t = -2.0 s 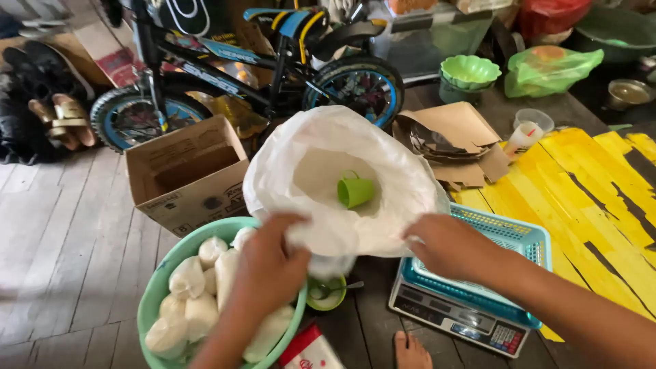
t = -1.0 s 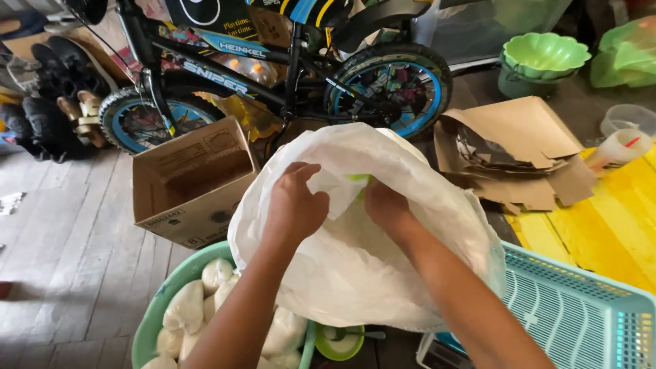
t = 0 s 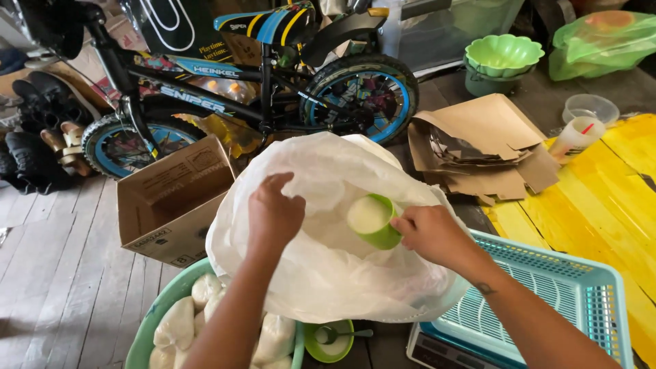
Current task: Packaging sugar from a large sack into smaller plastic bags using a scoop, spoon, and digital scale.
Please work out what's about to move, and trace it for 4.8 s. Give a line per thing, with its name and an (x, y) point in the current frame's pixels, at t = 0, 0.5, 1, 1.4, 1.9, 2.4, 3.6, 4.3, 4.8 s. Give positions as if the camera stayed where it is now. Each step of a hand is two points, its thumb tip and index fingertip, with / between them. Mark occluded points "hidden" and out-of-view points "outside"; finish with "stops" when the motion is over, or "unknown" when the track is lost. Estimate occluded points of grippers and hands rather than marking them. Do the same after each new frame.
green plastic mug: (375, 220) (384, 222) (356, 196) (352, 188) (344, 186) (336, 190) (346, 194) (356, 226) (352, 192)
small clear plastic bag: (319, 200) (328, 206) (333, 222) (336, 225) (333, 227) (330, 232) (305, 213) (303, 203) (319, 221)
left hand: (295, 201)/(292, 177) (309, 213)/(306, 187) (320, 219)/(319, 193) (323, 217)/(319, 193) (322, 220)/(314, 193) (315, 218)/(306, 194) (284, 217)/(281, 192) (279, 205)/(274, 179) (302, 210)/(300, 190)
right hand: (392, 224)/(407, 243) (414, 224)/(413, 238) (375, 204)/(389, 211) (354, 208)/(367, 208) (340, 216)/(353, 214) (337, 222)/(352, 228) (356, 212)/(362, 210) (375, 225)/(384, 238) (379, 195)/(394, 207)

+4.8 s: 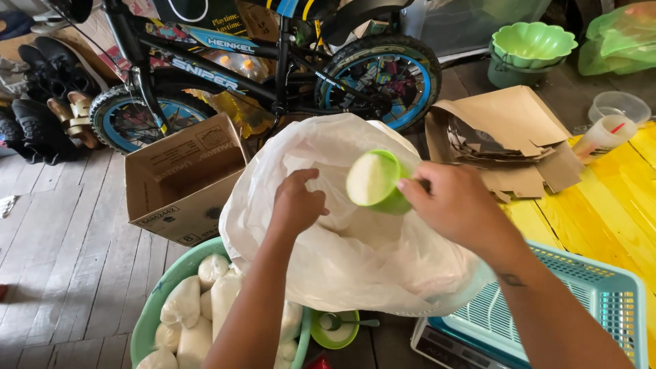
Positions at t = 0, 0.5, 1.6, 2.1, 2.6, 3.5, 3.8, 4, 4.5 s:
green plastic mug: (377, 181) (371, 169) (358, 167) (387, 214) (376, 228) stops
small clear plastic bag: (334, 208) (349, 211) (344, 212) (329, 199) (337, 204) (334, 198) (340, 198) (340, 199) (343, 204)
left hand: (318, 197)/(315, 175) (330, 206)/(327, 182) (324, 201)/(319, 178) (302, 198)/(301, 175) (310, 196)/(311, 173) (303, 190)/(306, 166) (312, 184)/(314, 159) (310, 182)/(314, 159) (314, 179)/(316, 153)
right hand: (404, 186)/(418, 199) (366, 196)/(379, 194) (357, 202)/(373, 205) (387, 223)/(406, 223) (359, 197)/(356, 197) (384, 174)/(415, 193) (370, 210)/(372, 170) (383, 216)/(379, 198) (357, 181)/(355, 181)

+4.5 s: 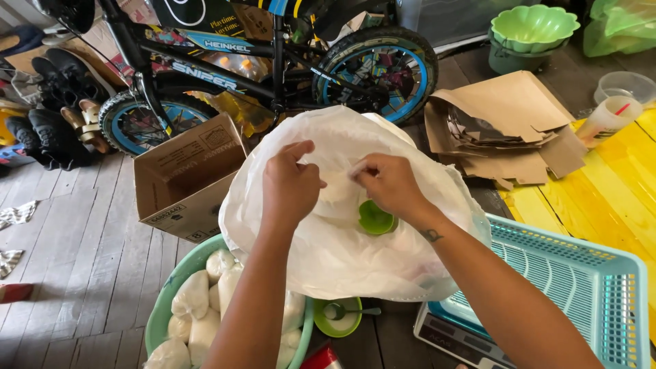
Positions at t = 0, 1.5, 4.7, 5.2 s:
small clear plastic bag: (338, 195) (348, 195) (626, 281) (612, 274)
left hand: (308, 171)/(310, 146) (362, 236)/(340, 204) unknown
right hand: (352, 172)/(350, 172) (347, 145)/(337, 144) outside outside

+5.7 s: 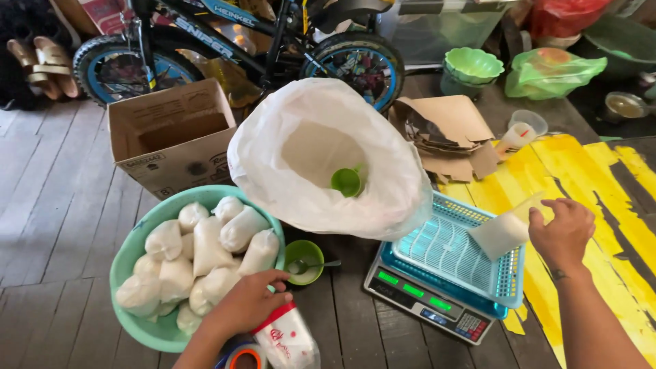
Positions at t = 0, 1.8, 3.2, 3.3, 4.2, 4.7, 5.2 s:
green plastic mug: (346, 182) (329, 169) (330, 140) (325, 142) (317, 154) stops
small lime green bowl: (302, 262) (311, 246) (329, 183) (329, 183) (319, 192) (332, 212) (331, 236)
metal spoon: (314, 265) (315, 261) (347, 185) (346, 184) (357, 202) (373, 215) (357, 230)
left hand: (289, 295)/(290, 280) (279, 232)/(276, 232) (289, 157)/(301, 178) (290, 160)/(303, 177) (284, 174)/(299, 188) (294, 200)/(307, 204) (293, 230)/(302, 222)
right hand: (535, 205)/(542, 204) (341, 177)/(343, 183) (349, 170)/(357, 167) (352, 172)/(361, 173) (356, 140)/(366, 130) (379, 214)/(382, 211) (380, 297)/(374, 263)

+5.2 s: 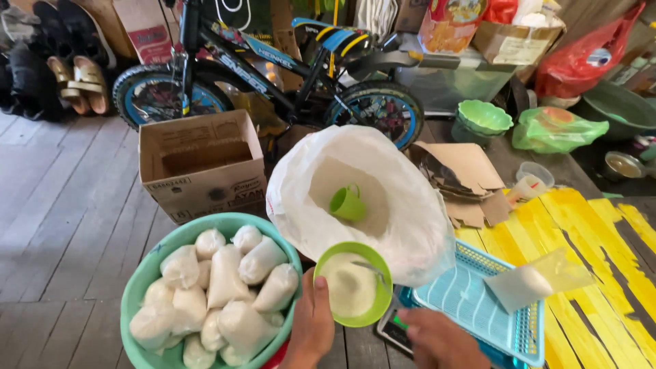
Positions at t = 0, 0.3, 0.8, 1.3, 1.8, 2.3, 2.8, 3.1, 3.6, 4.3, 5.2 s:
small lime green bowl: (353, 284) (360, 287) (365, 289) (367, 292) (368, 291) (366, 291) (341, 274) (301, 254) (313, 269) (323, 272) (433, 288)
metal spoon: (383, 283) (421, 283) (406, 298) (403, 296) (404, 295) (405, 297) (412, 295) (412, 298) (404, 302) (415, 298) (488, 276)
left hand: (318, 277)/(323, 267) (327, 281)/(331, 272) (335, 281)/(336, 275) (337, 283)/(338, 275) (336, 284)/(338, 276) (336, 282)/(337, 275) (310, 267)/(316, 264) (265, 259)/(275, 253) (277, 266)/(287, 258) (286, 269)/(297, 263) (403, 275)/(403, 271)
right hand: (407, 359)/(406, 324) (459, 291)/(462, 290) (419, 316)/(428, 302) (419, 309)/(429, 299) (418, 308)/(428, 298) (423, 316)/(428, 312) (454, 308)/(458, 312) (453, 302)/(452, 302) (430, 301)/(425, 301) (447, 294)/(441, 292) (532, 297)/(525, 289)

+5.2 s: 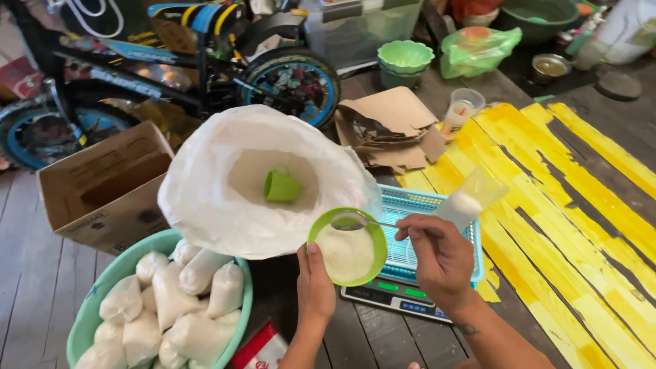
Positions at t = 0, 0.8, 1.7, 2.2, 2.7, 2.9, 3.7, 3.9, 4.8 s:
small lime green bowl: (347, 247) (426, 189) (471, 170) (466, 168) (436, 170) (428, 171) (432, 167) (438, 172) (463, 171)
metal spoon: (375, 223) (464, 187) (513, 171) (500, 173) (460, 174) (453, 175) (457, 173) (464, 170) (502, 175)
left hand: (309, 245)/(322, 238) (398, 177)/(391, 187) (449, 155)/(439, 168) (443, 154)/(436, 167) (407, 161)/(410, 175) (405, 155)/(400, 170) (407, 158)/(404, 170) (414, 162)/(410, 174) (443, 158)/(431, 170)
right hand: (416, 231)/(409, 225) (495, 180)/(492, 174) (554, 173)/(555, 167) (536, 174)/(538, 170) (520, 178)/(511, 176) (471, 209)/(484, 183) (491, 206)/(495, 172) (490, 171)/(486, 166) (546, 176)/(539, 171)

